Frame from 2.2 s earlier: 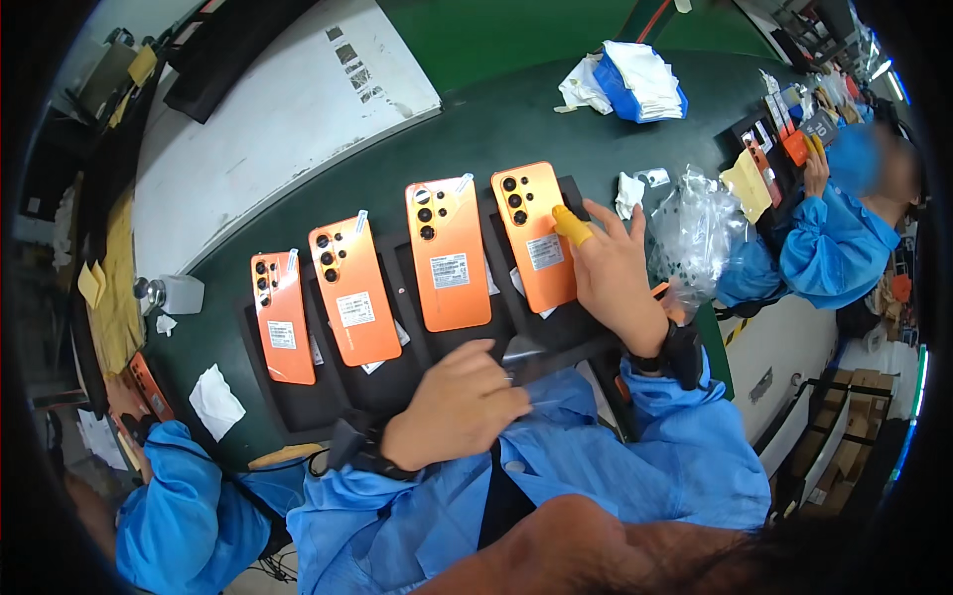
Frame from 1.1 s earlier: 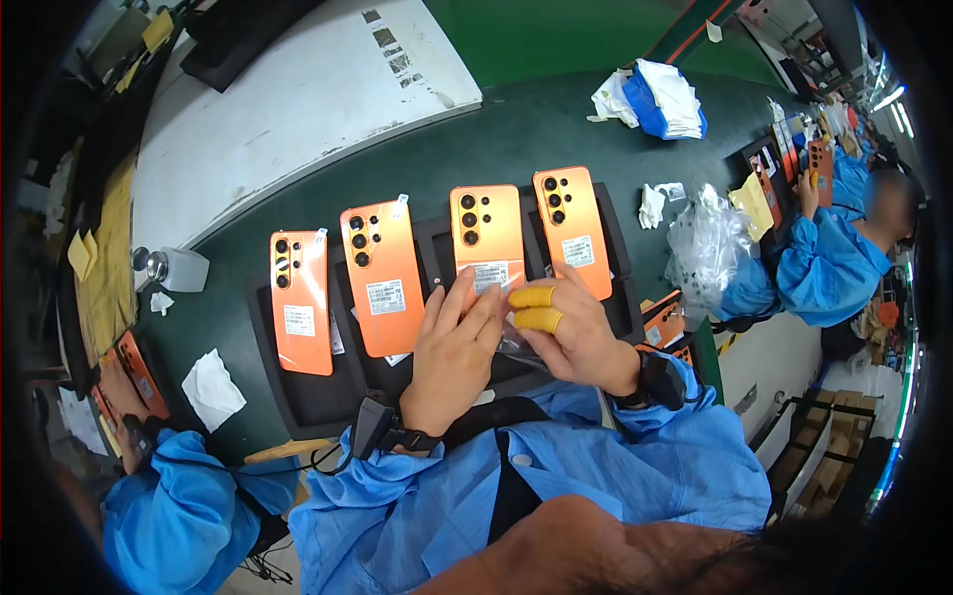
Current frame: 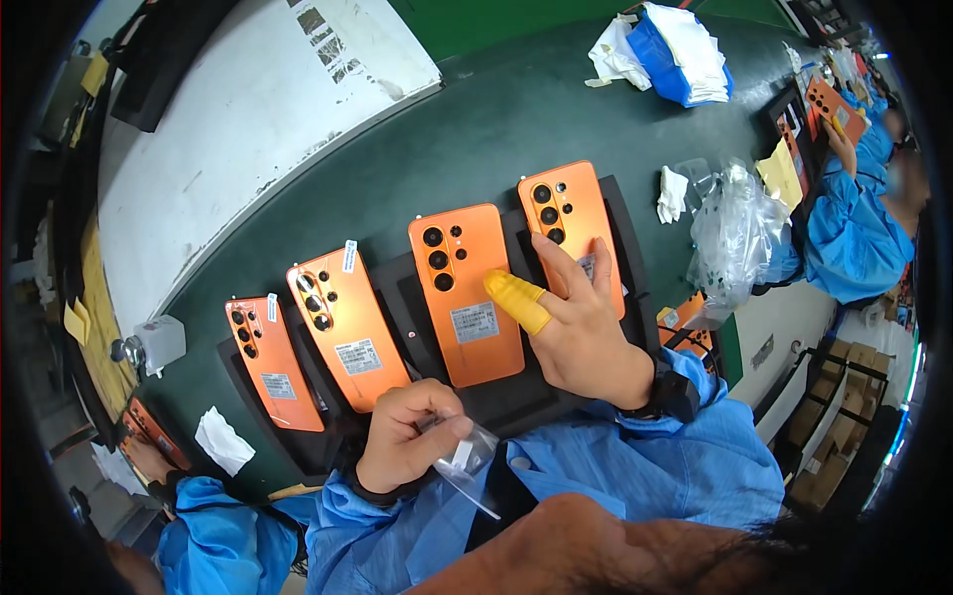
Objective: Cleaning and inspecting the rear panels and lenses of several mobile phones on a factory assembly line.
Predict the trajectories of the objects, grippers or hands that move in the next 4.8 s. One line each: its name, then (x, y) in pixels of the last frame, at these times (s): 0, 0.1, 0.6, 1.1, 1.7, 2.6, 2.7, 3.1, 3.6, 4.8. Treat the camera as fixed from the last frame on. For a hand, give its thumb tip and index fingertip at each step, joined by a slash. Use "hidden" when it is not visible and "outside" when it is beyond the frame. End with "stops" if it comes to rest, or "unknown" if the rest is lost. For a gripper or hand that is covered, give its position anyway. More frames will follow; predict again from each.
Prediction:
clear protective films: (466, 458) (462, 440) (381, 390) (401, 393) (404, 391) (322, 404) (325, 403) (317, 420) (316, 451) (411, 341)
clear protective film with tab: (337, 305) (337, 305) (337, 305) (341, 306) (376, 378) hidden hidden hidden hidden hidden
clear protective film with tab: (265, 345) (265, 345) (265, 345) (265, 345) (265, 345) (265, 345) (265, 341) (291, 395) hidden hidden
left hand: (466, 425)/(460, 430) (467, 420)/(448, 426) (374, 397)/(368, 364) (390, 384)/(343, 331) (388, 393)/(384, 364) (314, 396)/(284, 377) (315, 394)/(279, 371) (315, 398)/(273, 366) (306, 447)/(297, 438) (375, 336)/(366, 263)
right hand: (541, 323)/(494, 285) (540, 324)/(493, 288) (534, 307)/(506, 270) (380, 232)/(392, 212) (438, 345)/(393, 323) (307, 282)/(320, 260) (295, 277)/(312, 261) (345, 432)/(343, 421) (347, 385)/(314, 358) (608, 301)/(602, 281)

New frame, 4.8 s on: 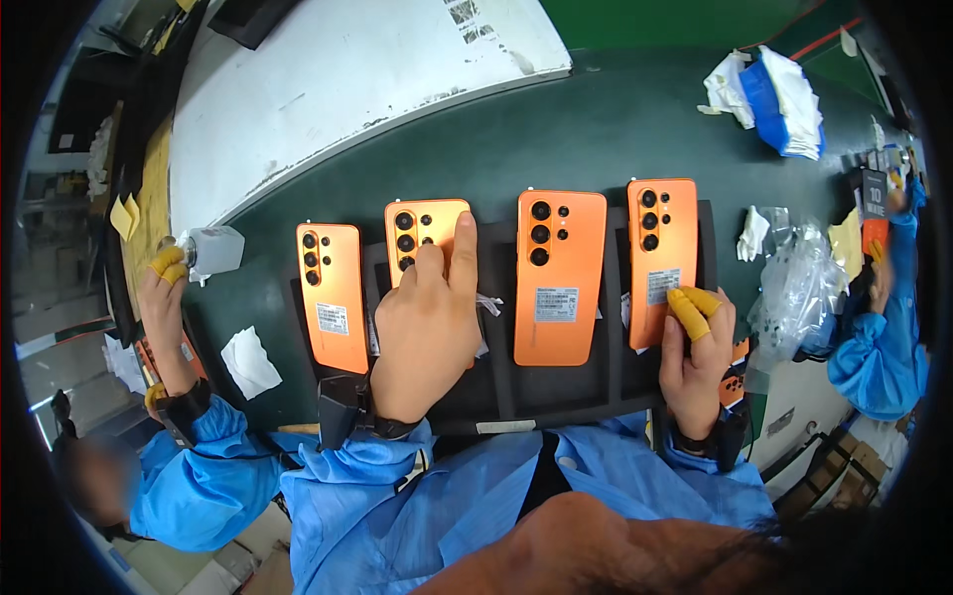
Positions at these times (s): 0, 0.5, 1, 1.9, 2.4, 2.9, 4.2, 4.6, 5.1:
small white wiping cloth: (752, 234) (752, 234) (752, 234) (495, 187) (479, 192) (467, 193) (475, 203) stops
clear protective films: (485, 308) (477, 323) (460, 314) (497, 296) (495, 310) (492, 316) (485, 316) (505, 310) (463, 352)
left hand: (449, 295)/(462, 221) (437, 312)/(459, 226) (422, 296)/(439, 214) (465, 284)/(467, 217) (463, 295)/(463, 227) (462, 296)/(462, 227) (464, 303)/(460, 229) (476, 302)/(470, 226) (439, 345)/(443, 279)
right hand: (675, 319)/(676, 298) (673, 323)/(676, 299) (681, 307)/(693, 289) (520, 220)/(511, 199) (497, 229)/(489, 199) (489, 233)/(482, 203) (479, 247)/(486, 224) (500, 234)/(504, 210) (504, 219)/(486, 192)

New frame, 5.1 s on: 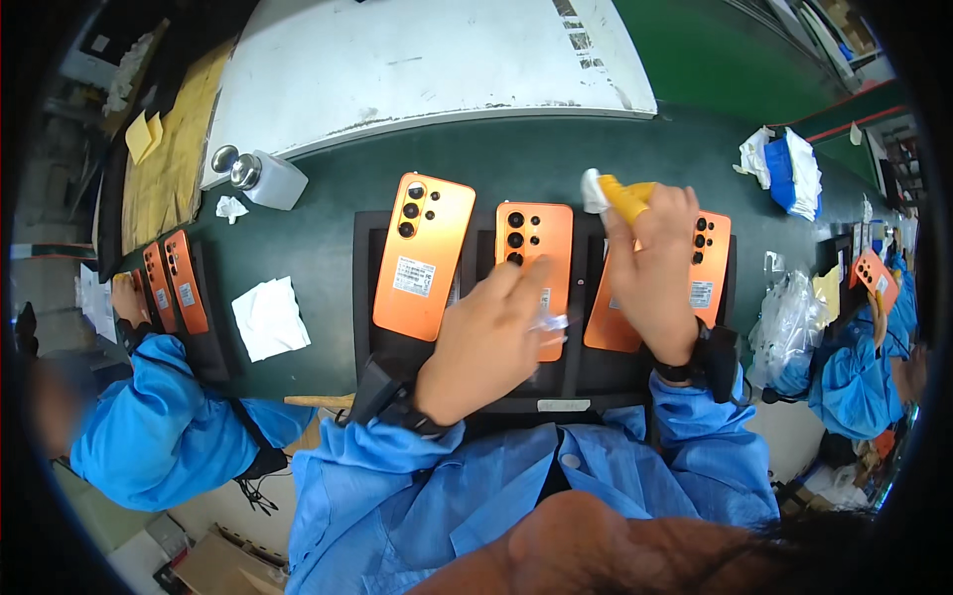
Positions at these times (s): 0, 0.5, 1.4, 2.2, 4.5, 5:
small white wiping cloth: (594, 190) (474, 189) (463, 195) (773, 247) (747, 265) (747, 265)
clear protective films: (548, 327) (481, 336) (466, 341) (426, 346) hidden hidden
left hand: (520, 320)/(544, 256) (445, 321)/(449, 258) (438, 322)/(443, 254) (400, 307)/(417, 273) unknown
right hand: (607, 215)/(598, 189) (488, 232)/(489, 208) (463, 232)/(476, 221) (769, 257)/(771, 243) (761, 309)/(780, 300) (772, 303)/(816, 312)

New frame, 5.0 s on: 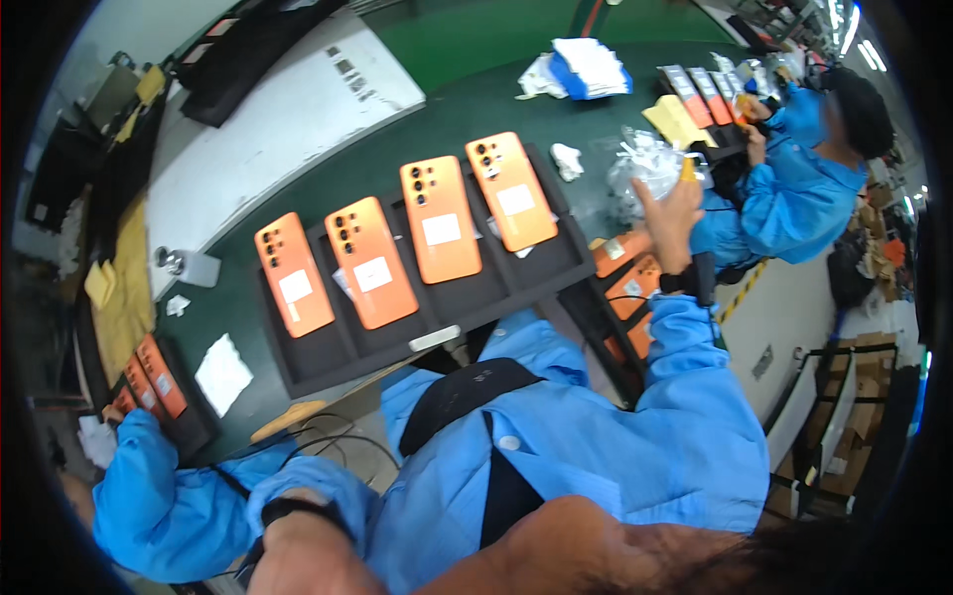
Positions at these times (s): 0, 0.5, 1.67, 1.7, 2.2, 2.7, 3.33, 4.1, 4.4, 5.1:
black foam tray of orange phones: (410, 260) (410, 260) (416, 266) (417, 266) (421, 273) (414, 281) (430, 288) (422, 303) (411, 300) (406, 305)
left hand: outside (394, 350)/(379, 313) (281, 317)/(259, 315) (280, 314)/(259, 314) (268, 328)/(265, 319) (260, 332)/(261, 325) (260, 338)/(265, 333) (244, 362)/(249, 352) (240, 367)/(247, 356) (234, 370)/(245, 359)
right hand: (632, 182)/(686, 162) (655, 179)/(666, 167) (564, 212)/(577, 206) (564, 212)/(575, 205) (581, 213)/(587, 205) (574, 216)/(582, 211) (587, 224)/(594, 217) (592, 223)/(596, 211) (589, 223)/(597, 219) (583, 227)/(591, 220)

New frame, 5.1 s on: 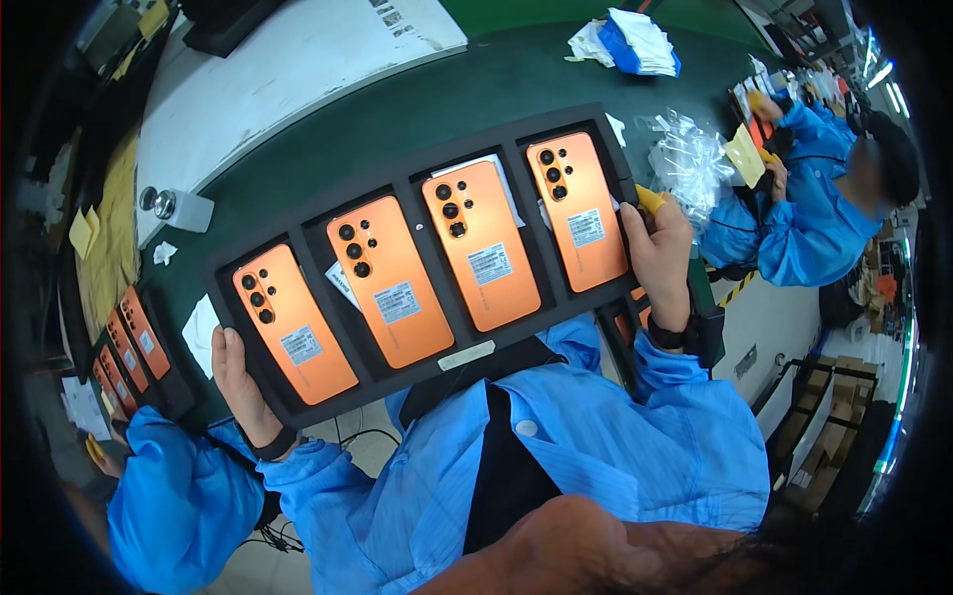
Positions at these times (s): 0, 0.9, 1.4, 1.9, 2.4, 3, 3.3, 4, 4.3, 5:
black foam tray of orange phones: (435, 268) (428, 280) (539, 288) (405, 254) (399, 247) (383, 228) (384, 216) (505, 261) (670, 354) (651, 309)
black foam tray of orange phones: (637, 305) (637, 305) (637, 305) (637, 305) (658, 297) (627, 278) (635, 281) (668, 308) stops
left hand: (226, 330)/(239, 317) (201, 274)/(208, 264) (331, 167)/(341, 168) (224, 271)/(222, 241) (238, 267)/(242, 264) (241, 261)/(239, 259) (248, 250)/(244, 249) (290, 212)/(290, 181) (555, 253)/(563, 197) (623, 225)/(608, 211)
right hand: (627, 207)/(634, 200) (597, 285)/(610, 272) (660, 357)/(671, 349) (579, 247)/(593, 237) (628, 284)/(634, 278) (575, 251)/(599, 233) (583, 260)/(595, 255) (641, 340)/(634, 325) (705, 451)/(704, 436) (657, 408)/(656, 402)

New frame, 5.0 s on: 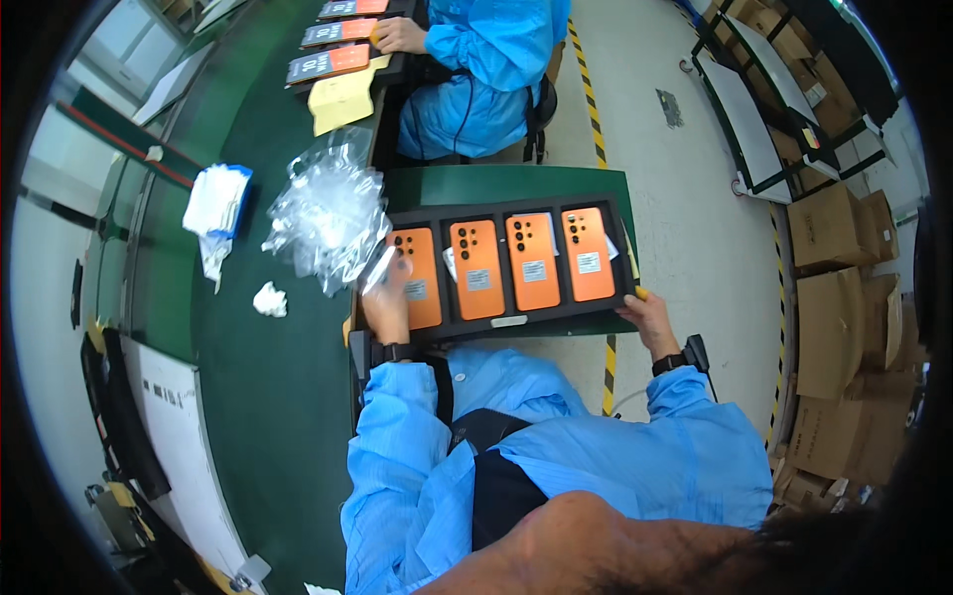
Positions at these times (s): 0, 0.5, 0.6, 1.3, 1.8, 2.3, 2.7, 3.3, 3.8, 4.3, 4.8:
black foam tray of orange phones: (503, 268) (494, 269) (499, 269) (536, 270) (545, 258) (640, 253) (581, 260) (175, 458) (174, 434) (141, 340) (152, 217)
black foam tray of orange phones: (503, 283) (503, 283) (503, 283) (532, 274) (540, 272) (635, 292) (546, 447) (188, 479) (179, 446) (154, 343) (163, 221)
black foam tray of orange phones: (521, 330) (521, 330) (521, 330) (557, 323) (561, 318) (649, 351) (587, 526) (220, 480) (205, 434) (183, 339) (187, 214)
left hand: (397, 269)/(383, 273) (385, 279)/(379, 299) (385, 281)/(381, 297) (420, 281)/(409, 275) (431, 281)/(441, 284) (496, 292)/(496, 278) (322, 423)/(335, 369) (258, 581)/(249, 562) (229, 541)/(230, 528) (152, 442)/(161, 429) (153, 291)/(170, 304)
right hand: (626, 297)/(622, 290) (606, 273)/(607, 282) (605, 272)/(605, 279) (641, 264)/(641, 274) (652, 250)/(644, 256) (751, 266)/(736, 260) (788, 199)/(760, 182) (136, 284)/(149, 284) (163, 326)/(169, 294) (322, 410)/(316, 393) (345, 393)/(327, 387)

